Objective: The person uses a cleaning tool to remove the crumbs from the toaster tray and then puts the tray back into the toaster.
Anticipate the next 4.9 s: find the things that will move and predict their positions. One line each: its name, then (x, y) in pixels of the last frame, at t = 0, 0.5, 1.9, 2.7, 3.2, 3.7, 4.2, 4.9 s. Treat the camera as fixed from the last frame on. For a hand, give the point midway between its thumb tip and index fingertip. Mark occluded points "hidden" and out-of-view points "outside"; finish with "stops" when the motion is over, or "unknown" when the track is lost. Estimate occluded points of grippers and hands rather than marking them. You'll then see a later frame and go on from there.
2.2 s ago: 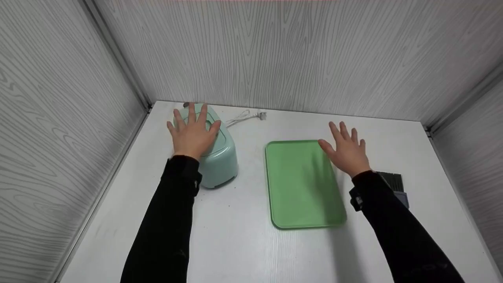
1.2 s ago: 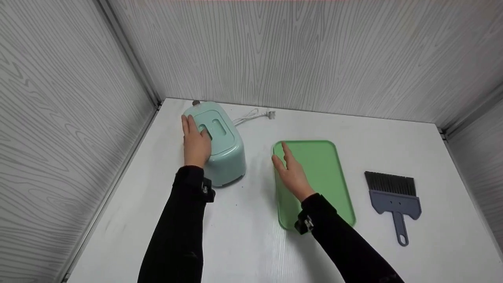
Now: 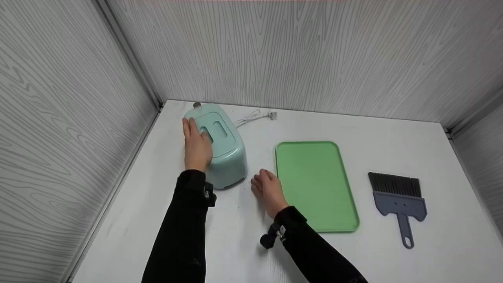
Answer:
right hand: (260, 167) (249, 169) (236, 173) (236, 173) (236, 175) (237, 177) (237, 177) (239, 182)

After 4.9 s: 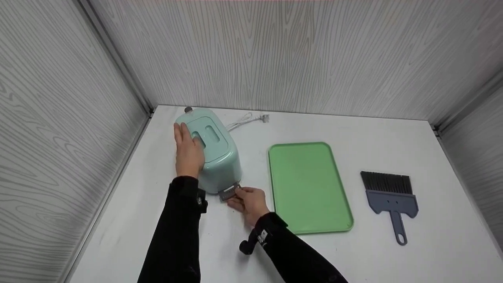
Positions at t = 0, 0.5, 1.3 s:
right hand: (233, 186) (235, 190) (239, 197)

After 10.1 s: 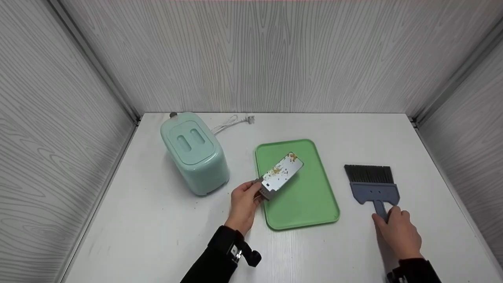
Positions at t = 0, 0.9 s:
blue-gray hand brush: (374, 191) (384, 183)
right hand: (379, 213) (402, 193)

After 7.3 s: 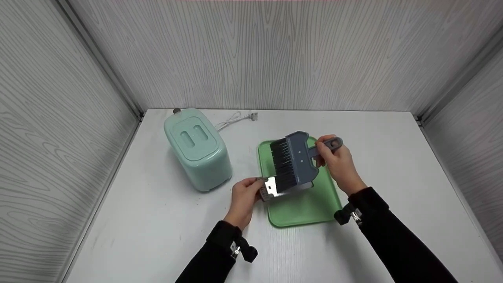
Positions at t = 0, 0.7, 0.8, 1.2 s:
blue-gray hand brush: (299, 160) (313, 158) (314, 157) (320, 156)
right hand: (313, 140) (325, 138) (326, 137) (332, 137)

